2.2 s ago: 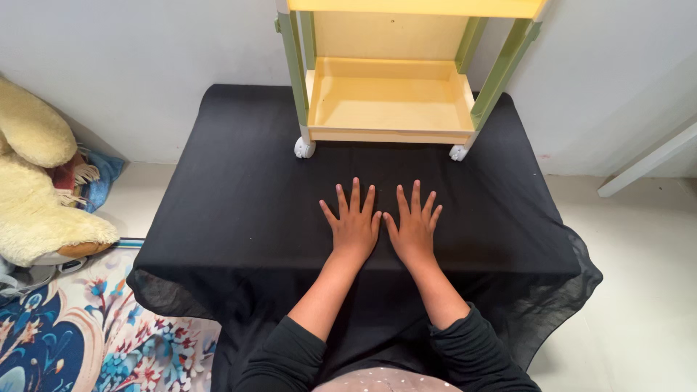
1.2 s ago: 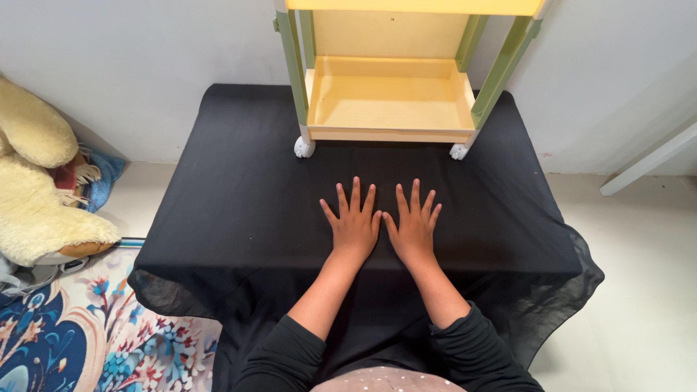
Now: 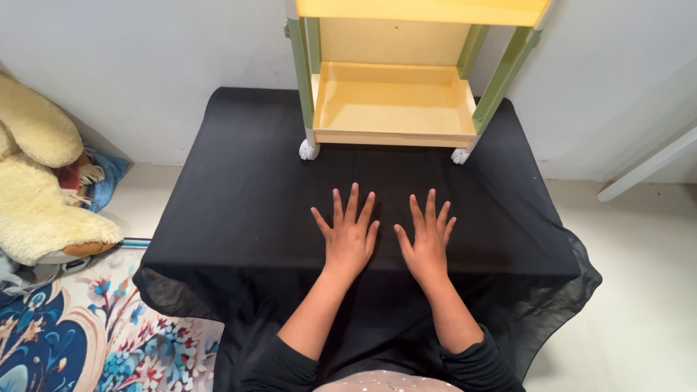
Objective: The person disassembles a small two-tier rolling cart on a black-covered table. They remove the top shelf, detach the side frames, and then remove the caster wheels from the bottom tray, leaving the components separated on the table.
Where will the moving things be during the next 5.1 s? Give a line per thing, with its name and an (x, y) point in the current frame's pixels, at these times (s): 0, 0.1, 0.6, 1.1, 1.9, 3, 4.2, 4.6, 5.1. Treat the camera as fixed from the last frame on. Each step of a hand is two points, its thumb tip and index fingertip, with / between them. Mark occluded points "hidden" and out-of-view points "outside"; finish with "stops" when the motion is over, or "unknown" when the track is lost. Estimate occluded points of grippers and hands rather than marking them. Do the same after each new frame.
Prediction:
upper cart section with two cream trays and green handles: (419, 10) (419, 10) (419, 10) (419, 10) outside outside (185, 15) (191, 57) (278, 75)
lower cart section with wheeled tray and green side frames: (395, 90) (395, 90) (395, 90) (395, 90) (391, 89) (361, 131) (413, 72) (420, 81) (463, 95)
left hand: (377, 225)/(371, 196) (377, 225)/(371, 195) (380, 173)/(380, 138) (383, 63)/outside (340, 3)/outside (292, 38)/(356, 21) (278, 62)/outside (306, 102)/(260, 43) (367, 119)/(323, 75)
right hand: (395, 228)/(412, 198) (395, 228)/(413, 198) (403, 175)/(419, 138) (403, 67)/(420, 9) (405, 55)/(418, 9) (341, 115)/(375, 56) (359, 190)/(348, 159) (403, 187)/(420, 172) (458, 184)/(482, 169)

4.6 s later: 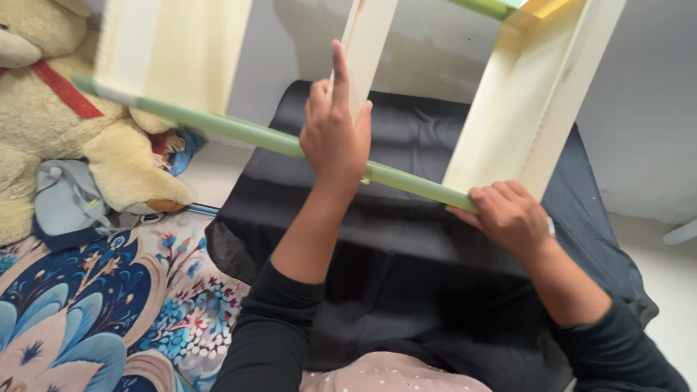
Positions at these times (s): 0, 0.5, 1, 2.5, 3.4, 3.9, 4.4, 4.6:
upper cart section with two cream trays and green handles: (267, 49) (339, 79) (345, 79) (336, 96) (336, 92) (330, 88) (327, 91) (325, 92)
lower cart section with wheeled tray and green side frames: (490, 98) (534, 119) (536, 119) (527, 123) (531, 120) (547, 121) (535, 126) (535, 127)
left hand: (366, 109)/(332, 44) (425, 133)/(387, 83) (434, 104)/(408, 77) (434, 140)/(432, 127) (429, 141)/(431, 131) (411, 133)/(414, 127) stops
right hand: (453, 209)/(476, 195) (516, 215)/(548, 201) (524, 184)/(559, 171) (427, 161)/(455, 133) (427, 165)/(463, 144) (440, 171)/(487, 157) (428, 162)/(475, 154) (428, 162)/(474, 153)

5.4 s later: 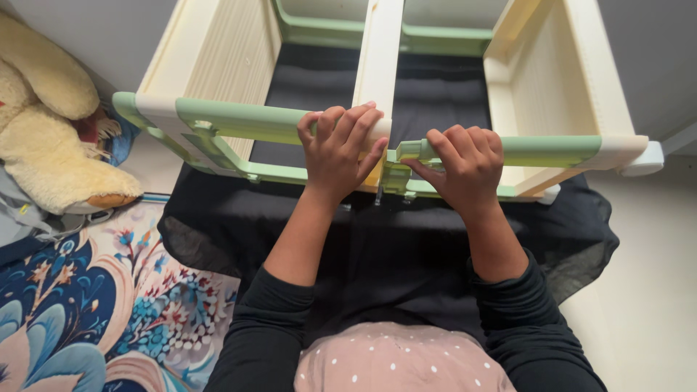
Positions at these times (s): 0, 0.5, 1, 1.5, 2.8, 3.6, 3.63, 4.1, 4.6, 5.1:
upper cart section with two cream trays and green handles: (278, 76) (245, 96) (255, 92) (253, 68) (248, 24) (227, 2) (227, 3) (201, 34) (206, 70) (213, 57)
lower cart section with wheeled tray and green side frames: (512, 93) (515, 118) (518, 119) (524, 97) (537, 35) (532, 28) (532, 28) (555, 42) (580, 85) (553, 70)
left hand: (384, 136)/(375, 112) (356, 207)/(364, 177) (403, 95)/(344, 36) (391, 123)/(334, 62) (379, 153)/(345, 120) (386, 1)/outside (387, 3)/outside (400, 87)/(333, 6) (388, 201)/(413, 110) (381, 172)/(383, 75)
right hand: (405, 155)/(434, 139) (410, 220)/(413, 203) (419, 222)/(419, 207) (533, 112)/(565, 57) (537, 147)/(568, 120) (485, 1)/outside outside (494, 90)/(563, 11) (430, 199)/(467, 110) (412, 172)/(419, 92)

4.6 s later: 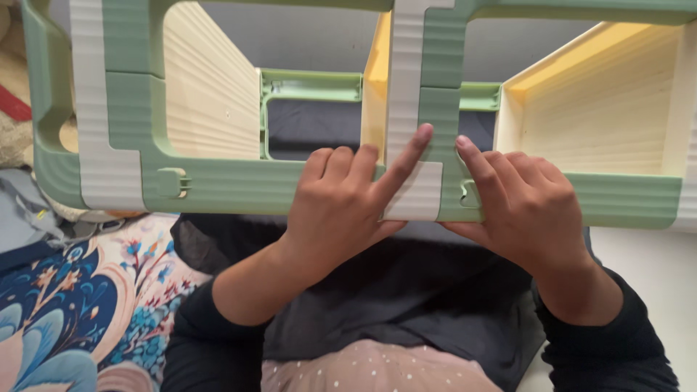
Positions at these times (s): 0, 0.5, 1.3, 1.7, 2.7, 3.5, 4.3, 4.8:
upper cart section with two cream trays and green handles: (245, 98) (250, 90) (263, 81) (264, 82) (253, 86) (260, 95) (255, 104) (244, 119)
lower cart section with wheeled tray and green side frames: (561, 114) (537, 106) (522, 95) (526, 96) (513, 99) (526, 113) (526, 121) (531, 142)
left hand: (396, 218)/(420, 133) (390, 192)/(394, 105) (384, 163)/(387, 94) (389, 168)/(389, 101) (380, 179)/(384, 109) (370, 137)/(375, 70) (355, 69)/outside (349, 95)/(371, 33)
right hand: (434, 216)/(466, 135) (418, 192)/(424, 120) (414, 173)/(407, 105) (418, 178)/(412, 109) (409, 179)/(411, 118) (447, 50)/outside (450, 79)/(440, 15) (463, 98)/(464, 41)

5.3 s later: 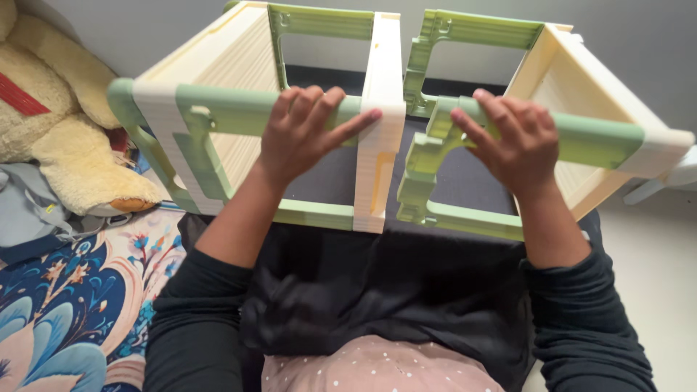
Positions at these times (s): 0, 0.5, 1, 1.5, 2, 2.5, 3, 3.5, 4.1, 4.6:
upper cart section with two cream trays and green handles: (272, 114) (280, 108) (280, 113) (269, 117) (287, 110) (307, 109) (225, 100) (255, 94) (205, 119) (159, 112)
lower cart section with wheeled tray and green side frames: (523, 131) (519, 121) (512, 122) (382, 126) stops
left hand: (334, 105)/(378, 108) (330, 135)/(371, 136) (342, 163)/(369, 147) (273, 209)/(226, 192) (283, 227)/(231, 217) (290, 208)/(229, 207) (204, 169)/(84, 170) (216, 175)/(142, 155) (130, 161)/(69, 128) (155, 205)/(47, 185)
right hand: (456, 133)/(453, 108) (449, 156)/(446, 133) (458, 175)/(460, 142) (354, 186)/(336, 154) (299, 170)/(259, 129) (322, 167)/(281, 121) (322, 145)/(344, 98) (320, 180)/(355, 146) (274, 229)/(289, 186) (252, 202)/(245, 185)

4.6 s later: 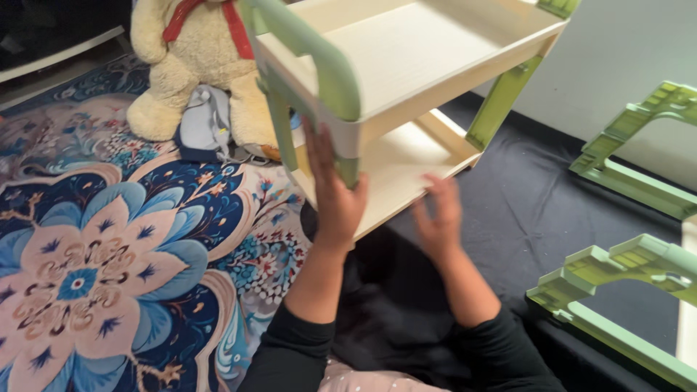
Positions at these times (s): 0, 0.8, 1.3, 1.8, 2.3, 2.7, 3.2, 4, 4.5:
upper cart section with two cream trays and green handles: (397, 93) (350, 107) (196, 173) (200, 230) (234, 265) (234, 258) (238, 251) stops
lower cart section with wheeled tray and green side frames: (643, 229) (643, 229) hidden hidden hidden hidden hidden outside outside
left hand: (360, 166)/(322, 122) (240, 175)/(179, 149) outside (75, 373)/(85, 343) (133, 369)/(144, 345) (130, 358)/(136, 340) (224, 268)/(206, 248) (541, 274)/(544, 231) (530, 268)/(525, 226)
right hand: (416, 198)/(423, 181) (513, 106)/(486, 85) (358, 143)/(336, 128) (292, 191)/(282, 185) (291, 232)/(298, 218) (296, 231)/(300, 218) (338, 232)/(343, 197) outside outside

